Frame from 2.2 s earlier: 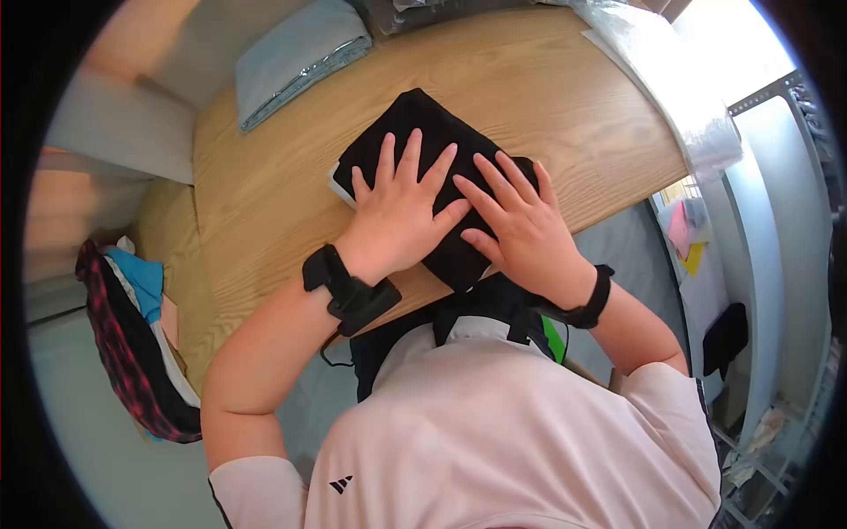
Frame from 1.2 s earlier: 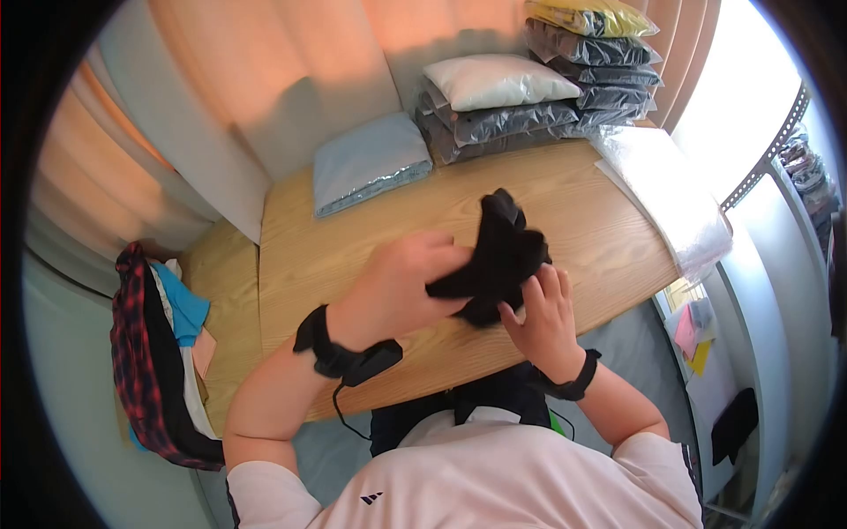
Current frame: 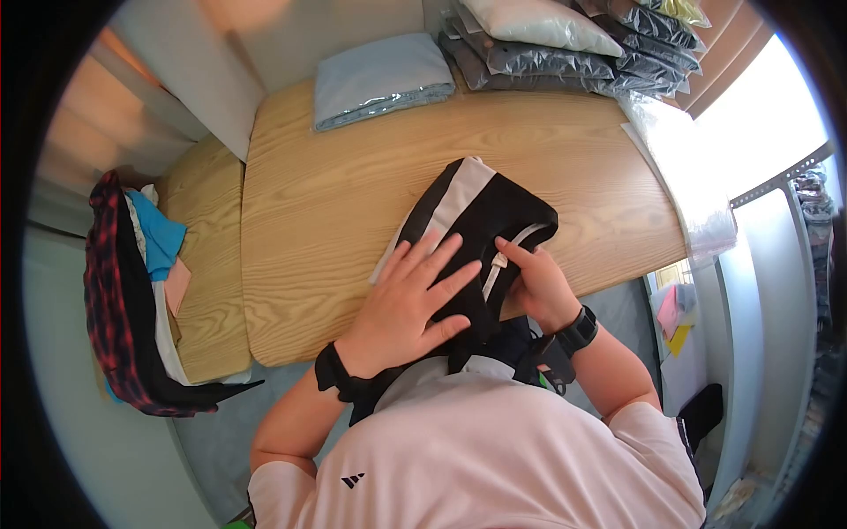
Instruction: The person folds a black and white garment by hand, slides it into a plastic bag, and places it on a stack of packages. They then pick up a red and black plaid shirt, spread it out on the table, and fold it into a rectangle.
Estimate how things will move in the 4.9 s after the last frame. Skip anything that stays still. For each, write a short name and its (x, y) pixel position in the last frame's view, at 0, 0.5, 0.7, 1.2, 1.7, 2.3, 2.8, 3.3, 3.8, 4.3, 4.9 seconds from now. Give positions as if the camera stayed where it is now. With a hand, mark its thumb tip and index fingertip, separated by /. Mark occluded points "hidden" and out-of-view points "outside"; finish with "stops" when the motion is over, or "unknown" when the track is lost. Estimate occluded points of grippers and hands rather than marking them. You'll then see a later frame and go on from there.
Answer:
black and white garment: (474, 241) (471, 236) (466, 235) (454, 249) (460, 245) (496, 208) stops
clear plastic bag: hidden hidden hidden hidden hidden hidden (692, 168) (689, 168) (714, 160) (469, 184) (361, 270)
left hand: (469, 335)/(482, 283) (453, 329)/(469, 285) (454, 331)/(469, 287) (446, 327)/(460, 291) (403, 276)/(391, 271) (373, 272)/(360, 242) (379, 280)/(366, 244) (377, 281)/(369, 243) (381, 282)/(372, 246) (354, 311)/(346, 255) (283, 289)/(266, 257)
right hand: (500, 239)/(491, 229) (483, 162)/(489, 163) (457, 175)/(479, 180) (455, 224)/(435, 193) (469, 293)/(454, 254) (636, 173)/(634, 164) (679, 200)/(676, 200) (678, 195)/(676, 199) (721, 184)/(714, 179) (394, 287)/(397, 285) (443, 284)/(429, 265)

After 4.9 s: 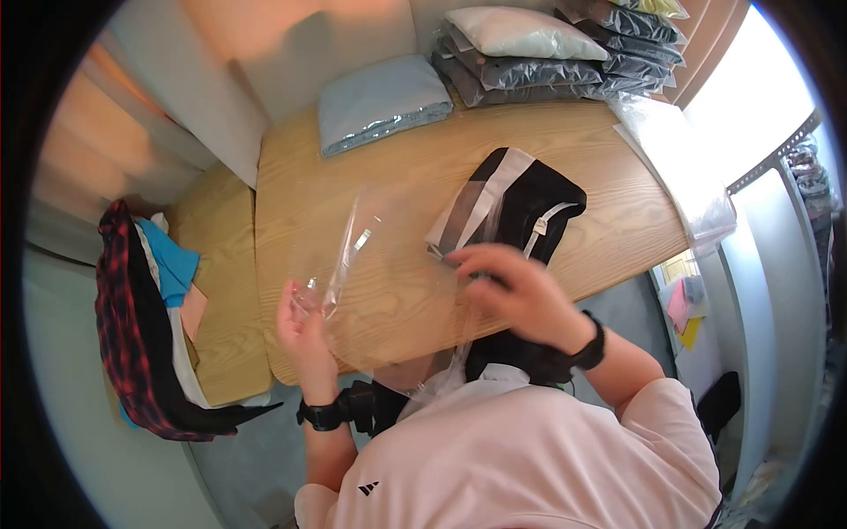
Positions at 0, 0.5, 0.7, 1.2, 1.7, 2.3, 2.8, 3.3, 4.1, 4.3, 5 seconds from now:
black and white garment: (510, 214) (503, 221) (495, 221) (546, 217) (563, 261) (488, 302) (412, 329) (360, 283) (343, 282) (313, 279) (281, 216)
clear plastic bag: (394, 284) (365, 257) (367, 260) (358, 260) (352, 278) (362, 282) (357, 277) (325, 286) (320, 278) (295, 277) (299, 266)
left hand: (315, 308)/(295, 279) (274, 315)/(254, 295) (281, 318)/(260, 299) (270, 320)/(245, 304) (392, 373)/(377, 337) (372, 355)/(352, 322) (340, 340)/(326, 298) (333, 359)/(321, 316) (417, 332)/(375, 304) (418, 337)/(369, 309) (425, 388)/(384, 346)
right hand: (476, 289)/(462, 273) (555, 219)/(543, 221) (529, 213)/(520, 212) (585, 242)/(573, 217) (609, 278)/(591, 252) (546, 302)/(514, 277) (464, 301)/(435, 293) (399, 273)/(388, 268) (381, 265)/(370, 270) (346, 270)/(335, 276) (300, 227)/(293, 224)

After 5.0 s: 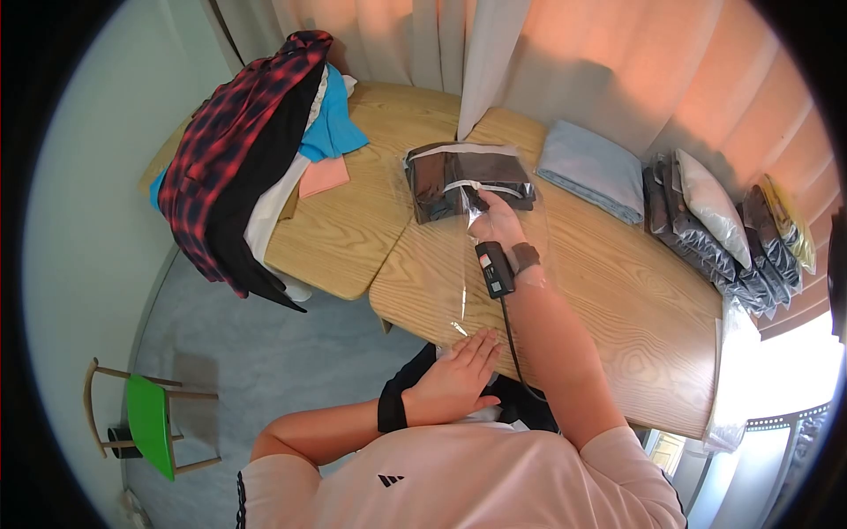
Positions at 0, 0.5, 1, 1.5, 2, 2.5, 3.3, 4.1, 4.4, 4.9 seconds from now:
black and white garment: (467, 179) (468, 184) (479, 186) (494, 242) (492, 243) (495, 244) (510, 238) (580, 275) (621, 245) (585, 325)
clear plastic bag: (474, 231) (479, 239) (485, 239) (489, 303) (488, 302) (483, 297) (502, 271) (617, 219) (637, 203) (578, 310)
left hand: (494, 400)/(496, 346) (418, 354)/(411, 364) (417, 245)/(415, 267) (379, 310)/(375, 322) (401, 318)/(437, 278) (406, 297)/(419, 284) (410, 191)/(407, 218) (457, 102)/(476, 149) (523, 134)/(538, 180) (483, 293)/(488, 322)
right hand: (473, 200)/(466, 192) (561, 323)/(552, 334) (556, 247)/(558, 264) (585, 324)/(581, 333) (569, 307)/(540, 278) (574, 317)/(542, 287) (570, 266)/(566, 247) (702, 220)/(688, 230) (708, 238)/(694, 245) (637, 364)/(623, 371)

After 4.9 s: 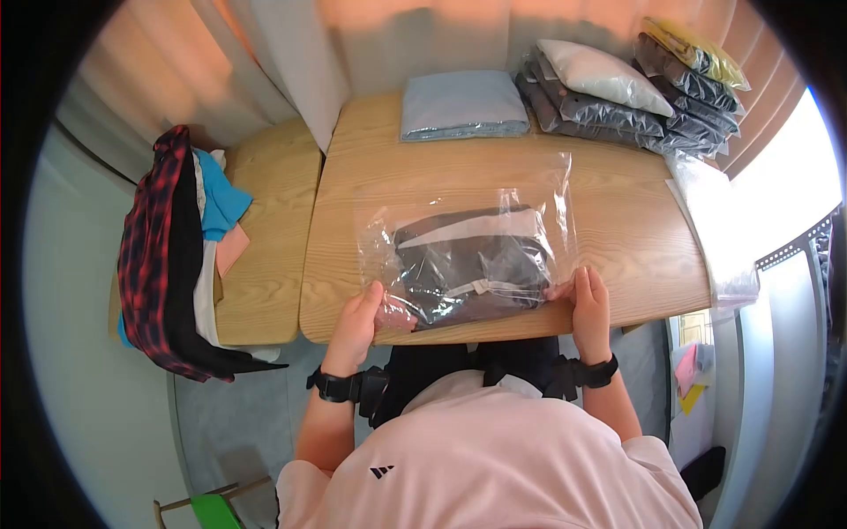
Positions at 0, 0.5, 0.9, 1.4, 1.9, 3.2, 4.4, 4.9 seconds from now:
black and white garment: (471, 264) (470, 267) (467, 266) (466, 264) (461, 258) (459, 254) (471, 261) (460, 234)
clear plastic bag: (468, 251) (467, 257) (470, 256) (466, 261) (461, 252) (458, 250) (466, 258) (460, 233)
left hand: (374, 281)/(397, 304) (375, 277)/(391, 307) (380, 277)/(394, 307) (453, 288)/(457, 236) (456, 304)/(457, 245) (444, 312)/(447, 248) (407, 318)/(422, 287) (365, 214)/(365, 233)
right hand: (580, 270)/(568, 284) (567, 252)/(559, 274) (477, 295)/(470, 261) (468, 275)/(467, 241) (484, 277)/(479, 243) (453, 285)/(451, 250) (554, 302)/(540, 266) (537, 250)/(530, 208)

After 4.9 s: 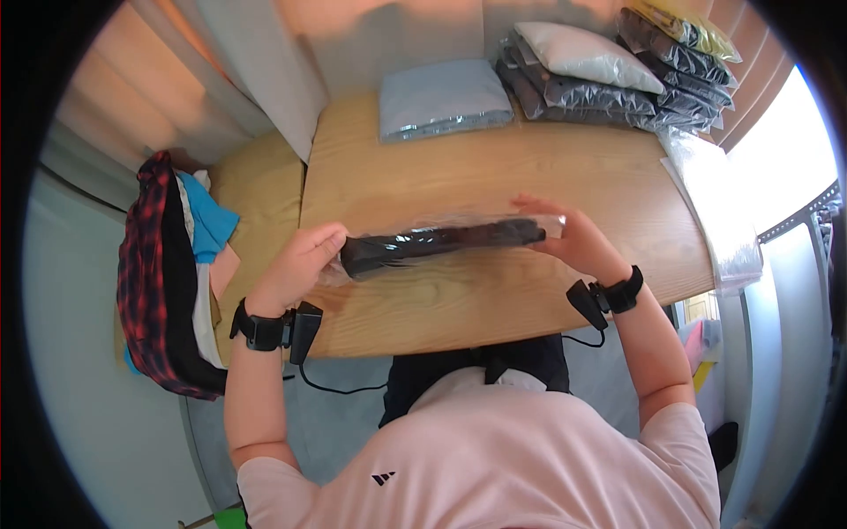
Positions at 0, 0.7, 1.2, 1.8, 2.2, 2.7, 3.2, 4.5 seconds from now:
black and white garment: (443, 243) (416, 196) (457, 271) (456, 261) (458, 269) (458, 279) (460, 278) (464, 271)
clear plastic bag: (443, 242) (411, 195) (454, 275) (456, 268) (457, 278) (457, 288) (457, 285) (461, 279)
left hand: (344, 233)/(346, 250) (354, 249)/(353, 239) (373, 285)/(380, 298) (384, 311)/(381, 300) (378, 327)/(384, 334) (344, 341)/(352, 353) (350, 239)/(355, 257) (352, 246)/(352, 260)
right hand: (527, 250)/(517, 207) (484, 214)/(477, 192) (538, 271)/(540, 279) (550, 288)/(542, 269) (556, 296)/(550, 289) (569, 334)/(568, 347) (536, 216)/(538, 234) (558, 231)/(555, 249)

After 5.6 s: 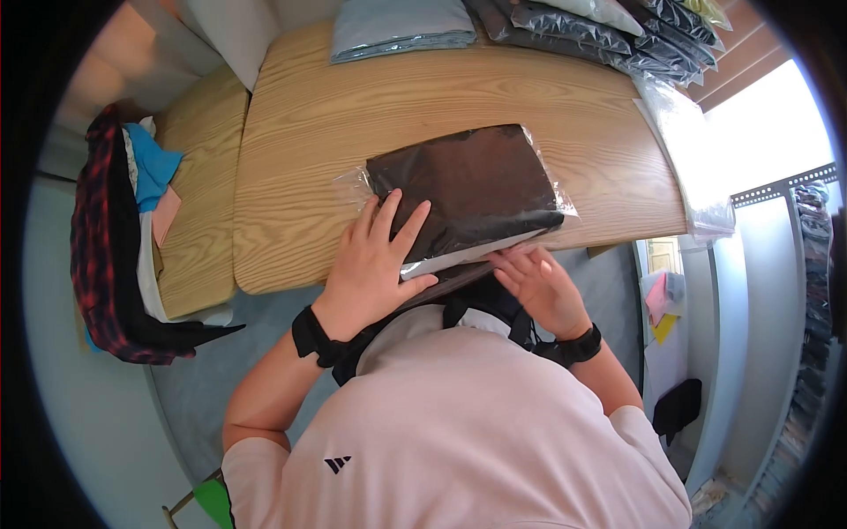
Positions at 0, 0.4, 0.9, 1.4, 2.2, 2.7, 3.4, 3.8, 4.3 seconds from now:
black and white garment: (466, 196) (462, 181) (447, 156) outside outside stops
clear plastic bag: (463, 202) (458, 185) (437, 163) outside outside stops
red and black plaid shirt: (97, 238) (97, 238) (97, 238) (97, 238) (97, 238) (97, 238) (88, 245) (85, 226) (53, 311)
left hand: (428, 281)/(425, 206) (431, 277)/(415, 198) (349, 232)/(336, 188) (279, 240)/(273, 229) (278, 238)/(278, 232) (163, 230)/(174, 219) (116, 305)/(106, 309) (83, 327)/(78, 326) unknown
right hand: (543, 257)/(512, 243) (511, 231)/(492, 217) (481, 171)/(469, 169) outside (416, 62)/(412, 62) (421, 81)/(414, 79) (416, 78)/(410, 79) (420, 77)/(412, 78) (285, 149)/(280, 147)

